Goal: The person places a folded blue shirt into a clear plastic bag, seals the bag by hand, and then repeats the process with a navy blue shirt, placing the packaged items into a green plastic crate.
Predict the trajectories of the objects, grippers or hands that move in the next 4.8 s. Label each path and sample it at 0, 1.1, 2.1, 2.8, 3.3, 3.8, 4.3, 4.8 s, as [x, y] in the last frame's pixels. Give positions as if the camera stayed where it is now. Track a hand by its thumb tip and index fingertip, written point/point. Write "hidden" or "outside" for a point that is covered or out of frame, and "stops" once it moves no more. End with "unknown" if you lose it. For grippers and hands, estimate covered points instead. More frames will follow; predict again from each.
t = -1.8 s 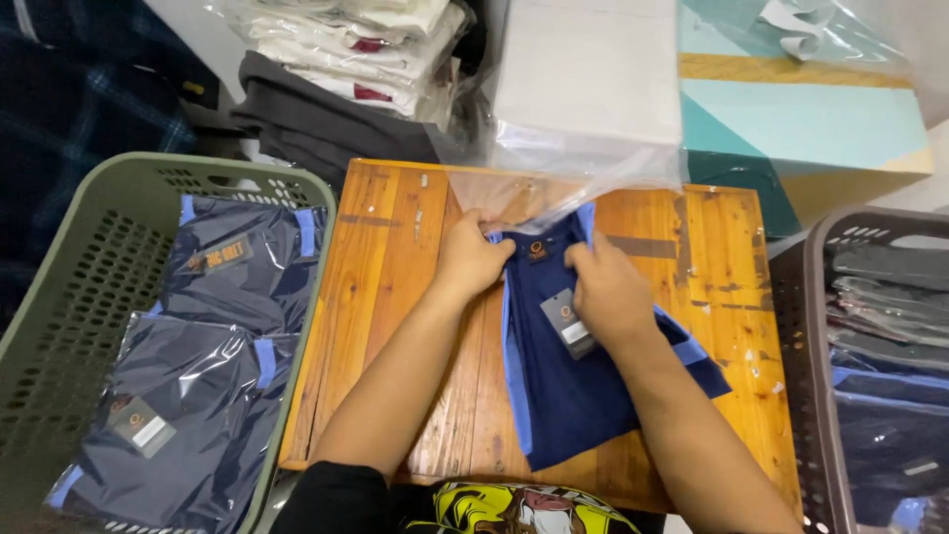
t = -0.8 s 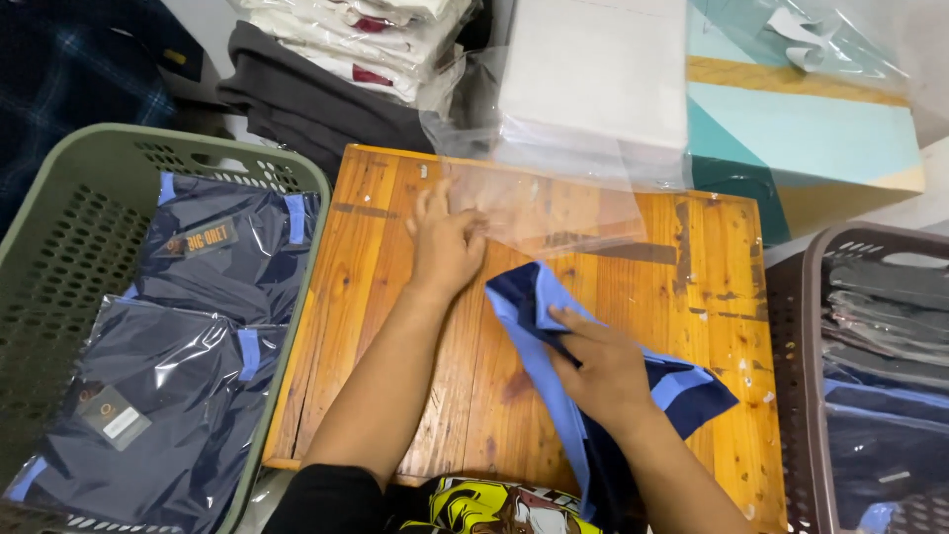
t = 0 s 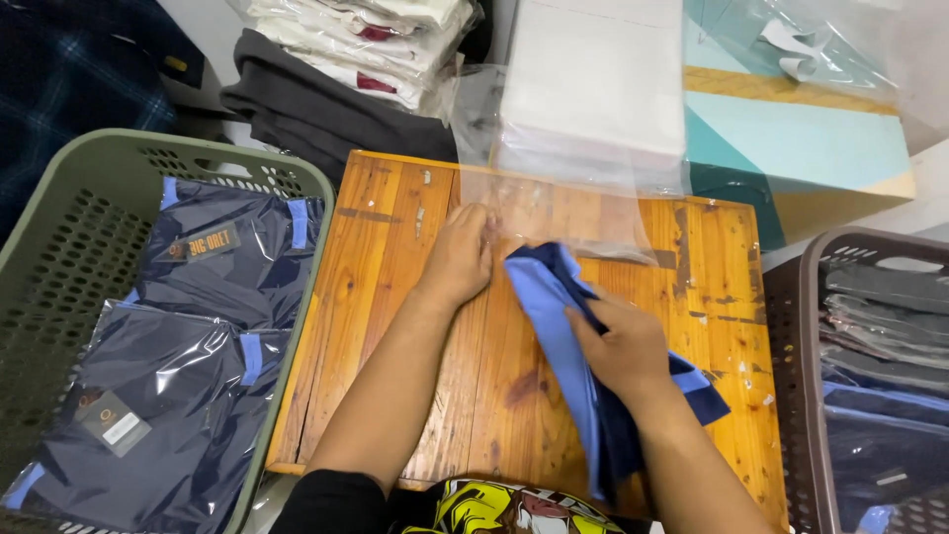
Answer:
folded navy and light blue shirt: [596, 371] [579, 360] [554, 361] [546, 343] [551, 340] [555, 342] stops
clear plastic bag: [549, 171] [543, 168] [541, 176] [547, 174] [541, 171] [553, 178] [564, 182] [583, 200]
left hand: [485, 243]/[492, 232] [510, 258]/[513, 232] [529, 250]/[545, 237] [497, 212]/[445, 191] [501, 243]/[494, 217] [497, 254]/[503, 234] [501, 251]/[510, 233] [509, 248]/[517, 233]
right hand: [568, 310]/[574, 307] [573, 294]/[583, 295] [545, 277]/[559, 271] [619, 261]/[642, 261] [615, 259]/[663, 246] [640, 275]/[657, 275] [655, 281]/[666, 277] [664, 307]/[659, 307]

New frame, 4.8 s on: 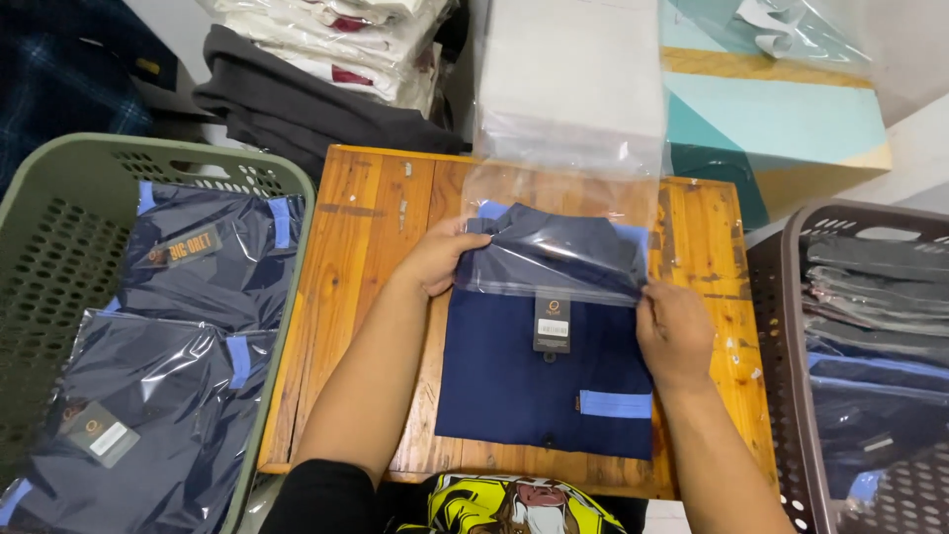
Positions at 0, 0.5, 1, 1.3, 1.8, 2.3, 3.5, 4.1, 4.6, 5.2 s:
folded navy and light blue shirt: [549, 332] [546, 331] [557, 334] [558, 337] [552, 362] [553, 363] [547, 355] [542, 333] [541, 365] [543, 390]
clear plastic bag: [564, 185] [556, 189] [576, 195] [582, 199] [576, 232] [565, 264] [550, 338] [547, 316] [541, 348] [543, 375]
left hand: [492, 237]/[500, 222] [483, 246]/[491, 226] [497, 243]/[505, 227] [507, 245]/[510, 226] [504, 268]/[506, 249] [479, 326]/[482, 304] [457, 384]/[447, 354] [461, 306]/[453, 311] [468, 350]/[472, 331] [468, 410]/[468, 394]
right hand: [649, 287]/[644, 287] [660, 251]/[666, 245] [636, 258]/[658, 231] [638, 265]/[645, 258] [640, 301]/[646, 283] [629, 343]/[633, 319] [644, 403]/[650, 382] [621, 326]/[635, 311] [626, 372]/[644, 336] [625, 454]/[634, 404]

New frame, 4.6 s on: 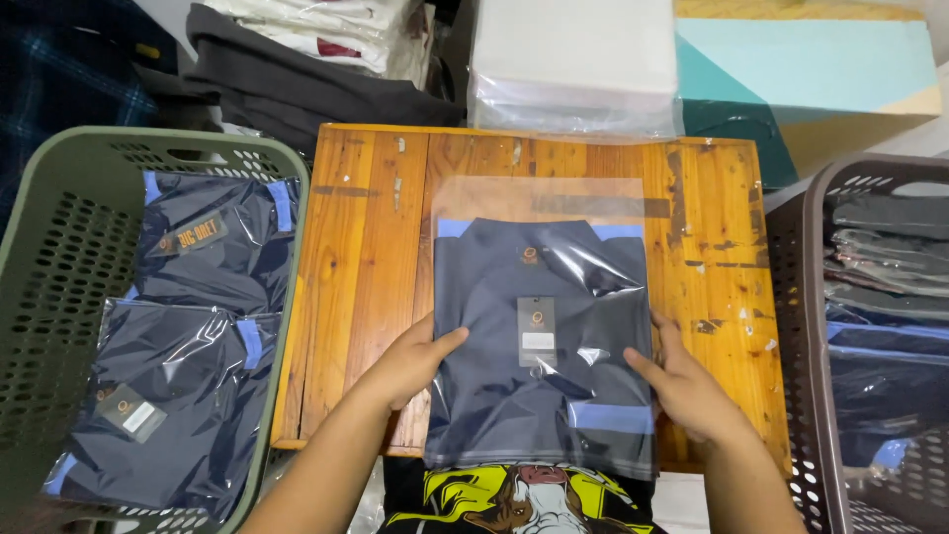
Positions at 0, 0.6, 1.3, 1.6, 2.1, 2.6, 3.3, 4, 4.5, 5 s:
folded navy and light blue shirt: [541, 341] [546, 368] [547, 280] [546, 286] [543, 290] [543, 287] [532, 254] [523, 247] stops
clear plastic bag: [541, 323] [546, 352] [547, 271] [546, 278] [543, 281] [543, 280] [534, 264] [523, 259] stops
left hand: [465, 328]/[472, 308] [466, 387]/[469, 371] [494, 415]/[498, 355] [524, 396]/[536, 347] [531, 382]/[555, 334] [554, 385]/[571, 337] [522, 388]/[554, 343] [483, 385]/[434, 355] [509, 354]/[521, 352] [495, 359]/[519, 355]
right hand: [629, 347]/[651, 309] [628, 428]/[641, 378] [602, 409]/[615, 344] [615, 380]/[623, 360] [544, 395]/[548, 365] [537, 382]/[525, 326] [519, 318]/[500, 276] [519, 321]/[516, 277] [511, 328]/[506, 287] [508, 352]/[501, 299]

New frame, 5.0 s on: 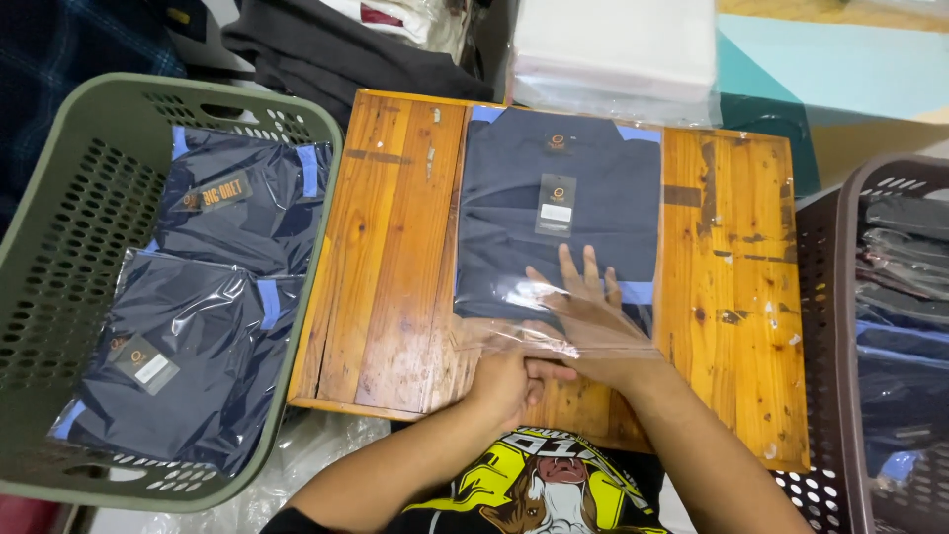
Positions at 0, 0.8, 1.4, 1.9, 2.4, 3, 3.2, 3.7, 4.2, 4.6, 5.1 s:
folded navy and light blue shirt: [558, 220] [556, 220] [554, 232] [551, 227] [569, 229] [577, 238] [610, 218] [568, 284] [569, 308] [567, 313] [560, 304]
clear plastic bag: [558, 231] [556, 232] [553, 247] [550, 243] [567, 237] [582, 243] [622, 218] [578, 281] [574, 297] [569, 304] [563, 295]
left hand: [519, 335]/[541, 334] [530, 336]/[552, 319] [515, 438]/[515, 433] [459, 302]/[447, 273] [499, 264]/[507, 244] [476, 236]/[465, 191] [470, 237]/[465, 206] [491, 296]/[480, 280] [524, 367]/[512, 366] [485, 298]/[490, 302] [518, 149]/[517, 142]
right hand: [532, 328]/[527, 276] [525, 314]/[521, 262] [577, 466]/[553, 398] [645, 310]/[664, 285] [566, 329]/[581, 266] [663, 285]/[634, 247] [744, 249]/[746, 205] [667, 212]/[667, 220] [617, 160]/[616, 169] [600, 162]/[602, 158] [591, 153]/[590, 148]

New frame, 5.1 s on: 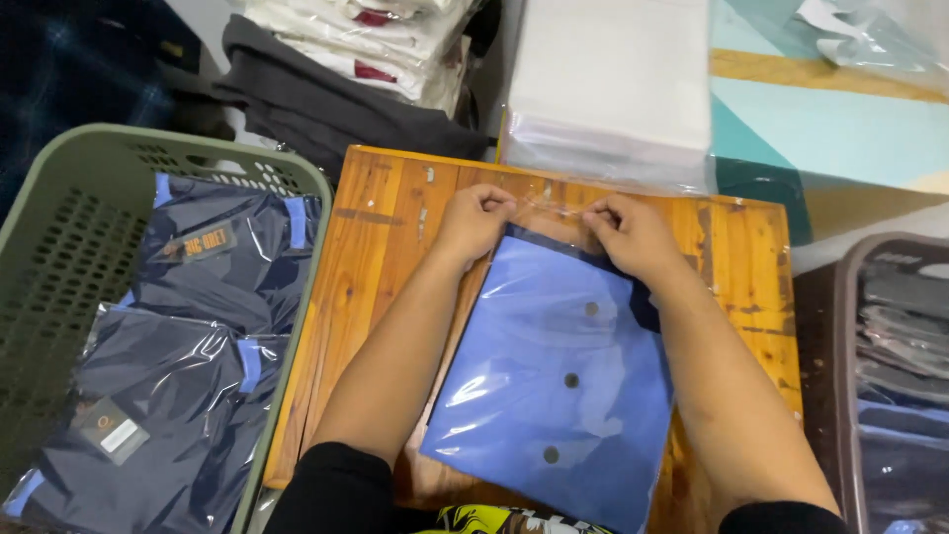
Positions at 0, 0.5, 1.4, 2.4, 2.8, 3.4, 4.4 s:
right hand: [588, 217]/[588, 211] [528, 209]/[525, 197] [532, 192]/[531, 190] [520, 201]/[531, 194] [524, 199]/[534, 199] [645, 160]/[638, 161] outside

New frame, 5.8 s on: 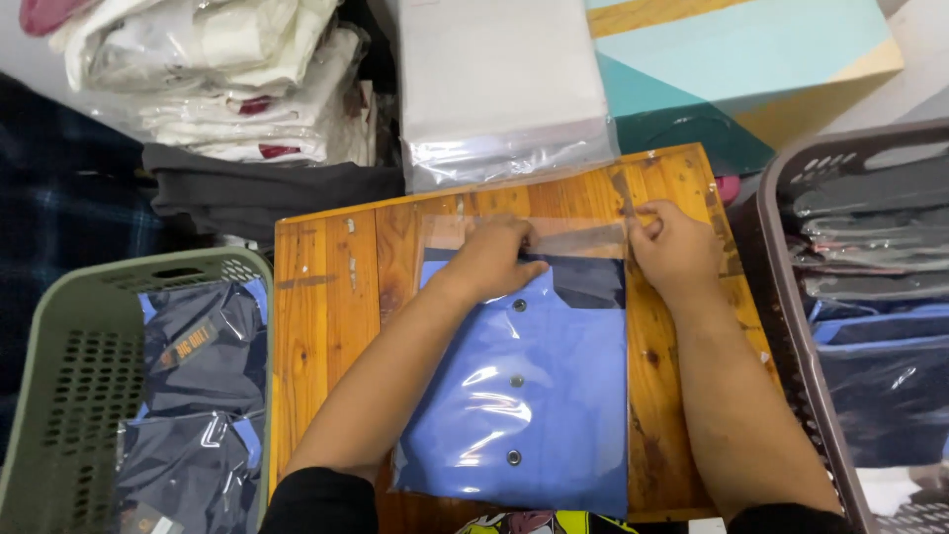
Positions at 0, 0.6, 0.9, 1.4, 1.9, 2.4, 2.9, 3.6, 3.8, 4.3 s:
clear plastic bag: [517, 365] [514, 368] [512, 374] [510, 372] [508, 371] [504, 370] [500, 374] [503, 380] stops
left hand: [540, 268]/[532, 247] [533, 260]/[530, 254] [510, 263]/[510, 258] [403, 254]/[395, 243] [393, 258]/[399, 250] [397, 253]/[401, 250] [395, 252]/[399, 249] [458, 259]/[471, 230] [453, 259]/[461, 248] [457, 258]/[462, 255]
right hand: [633, 225]/[641, 213] [623, 231]/[624, 215] [612, 229]/[615, 211] [597, 238]/[598, 214] [601, 235]/[598, 226] [593, 229]/[598, 203] [490, 266]/[480, 221] [497, 259]/[500, 251] [499, 259]/[501, 254] [523, 256]/[524, 249]

